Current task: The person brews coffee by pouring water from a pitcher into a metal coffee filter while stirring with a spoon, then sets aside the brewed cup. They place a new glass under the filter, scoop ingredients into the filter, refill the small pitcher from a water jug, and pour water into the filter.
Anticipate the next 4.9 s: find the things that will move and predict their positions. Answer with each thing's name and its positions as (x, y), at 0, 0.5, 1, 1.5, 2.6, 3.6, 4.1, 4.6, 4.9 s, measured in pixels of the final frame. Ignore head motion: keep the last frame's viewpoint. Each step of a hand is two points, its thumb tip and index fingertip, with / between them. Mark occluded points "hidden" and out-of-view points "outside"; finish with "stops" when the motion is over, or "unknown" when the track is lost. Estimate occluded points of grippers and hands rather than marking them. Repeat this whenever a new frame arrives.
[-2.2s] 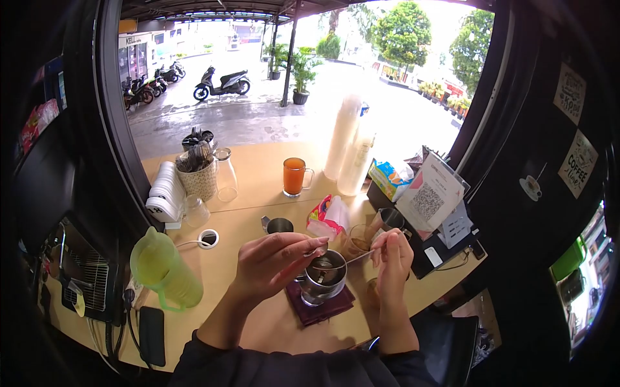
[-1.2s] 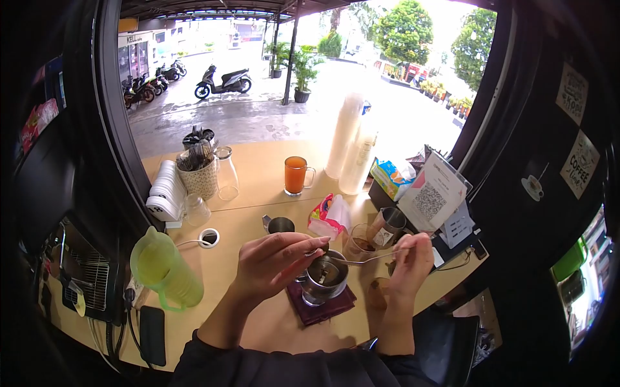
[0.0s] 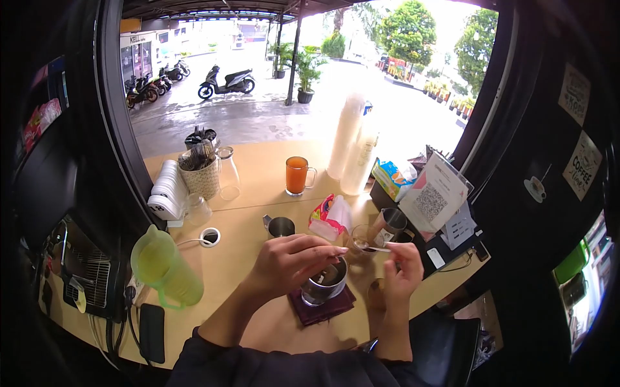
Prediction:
long metal spoon: (376, 250) (353, 262) (355, 266) (353, 267) (363, 267) (359, 270) (357, 269) (359, 267) (362, 273)
small steel pitcher: (281, 229) (281, 229) (281, 229) (270, 237) (346, 307) (373, 280) (373, 292) hidden outside
left hand: (330, 261)/(342, 250) (308, 239)/(314, 222) (263, 224)/(264, 212) (260, 212)/(263, 217) (296, 206)/(298, 203) (328, 240)/(340, 233) (310, 233)/(314, 225) (256, 216)/(255, 221) (247, 215)/(247, 220)
right hand: (384, 258)/(394, 245) (344, 266)/(345, 255) (356, 269)/(360, 261) (353, 273)/(358, 266) (372, 272)/(379, 266) (365, 273)/(373, 270) (365, 274)/(370, 268) (372, 267)/(374, 260) (372, 269)/(375, 262)

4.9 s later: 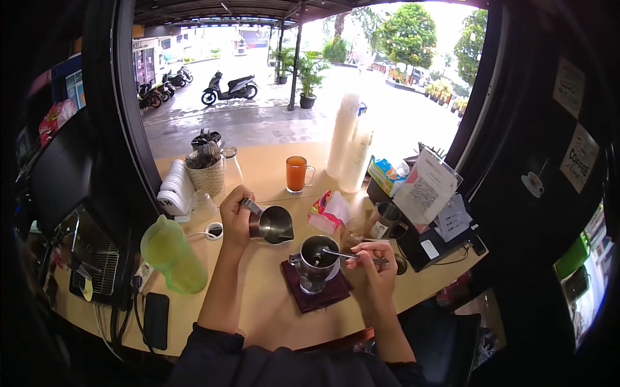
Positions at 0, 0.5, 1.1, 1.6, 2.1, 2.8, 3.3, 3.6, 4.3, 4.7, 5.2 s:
small steel pitcher: (272, 224) (265, 225) (245, 280) (235, 247) (229, 254) (227, 260) (227, 259) (225, 257) (227, 256) (229, 257) (234, 256)
green plastic water jug: (173, 255) (173, 255) (173, 255) (171, 254) (172, 252) (168, 265) (174, 259) (182, 255) (189, 255) stops
left hand: (249, 202)/(249, 207) (241, 203)/(241, 207) (226, 259)/(228, 264) (185, 290)/(195, 298) (165, 281)/(180, 285) (133, 272)/(143, 287) (139, 251)/(140, 265) (147, 241)/(146, 255) (159, 237)/(152, 252) (161, 237)/(157, 250) (163, 235)/(159, 250)
right hand: (362, 252)/(365, 246) (385, 277)/(377, 264) (232, 296)/(253, 264) (221, 258)/(249, 236) (217, 266)/(242, 242) (215, 272)/(238, 246) (214, 272)/(237, 245) (212, 268)/(238, 243) (212, 266)/(237, 241) (215, 267)/(241, 244) (221, 267)/(245, 243)

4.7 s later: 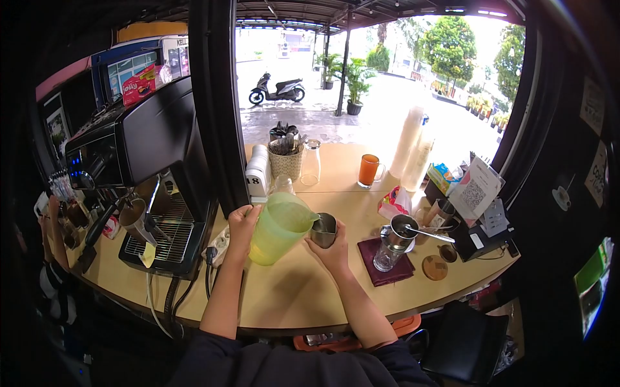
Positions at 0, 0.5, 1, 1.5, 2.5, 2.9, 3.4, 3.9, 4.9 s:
left hand: (261, 206)/(257, 218) (262, 206)/(258, 219) (263, 203)/(257, 219) (265, 203)/(261, 218) (269, 204)/(265, 219) (271, 204)/(267, 219) stops

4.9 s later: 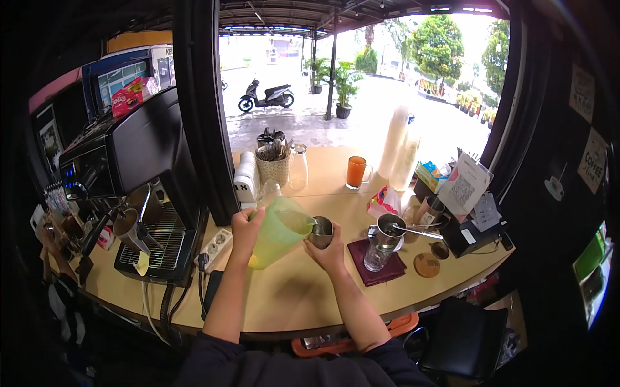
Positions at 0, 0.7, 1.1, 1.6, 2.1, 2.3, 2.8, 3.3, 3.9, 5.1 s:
small steel pitcher: (321, 232) (321, 232) (321, 233) (320, 232) (315, 234) (316, 234) (316, 234) (313, 233) (354, 235) (364, 197)
green plastic water jug: (279, 231) (280, 232) (280, 232) (278, 232) (265, 232) (258, 232) stops
left hand: (262, 208)/(258, 223) (264, 209)/(258, 224) (265, 208)/(261, 223) (261, 209)/(258, 224) (243, 213)/(242, 224) (232, 215)/(232, 224) (227, 221)/(229, 231) (235, 242)/(234, 244) (313, 223)/(319, 227) (345, 169)/(346, 176)
right hand: (305, 240)/(328, 222) (305, 241)/(329, 223) (305, 241)/(329, 223) (304, 242)/(326, 222) (300, 244)/(323, 223) (301, 244)/(324, 223) (302, 244)/(325, 224) (299, 242)/(324, 223) (334, 249)/(361, 219) (415, 249)/(422, 237)

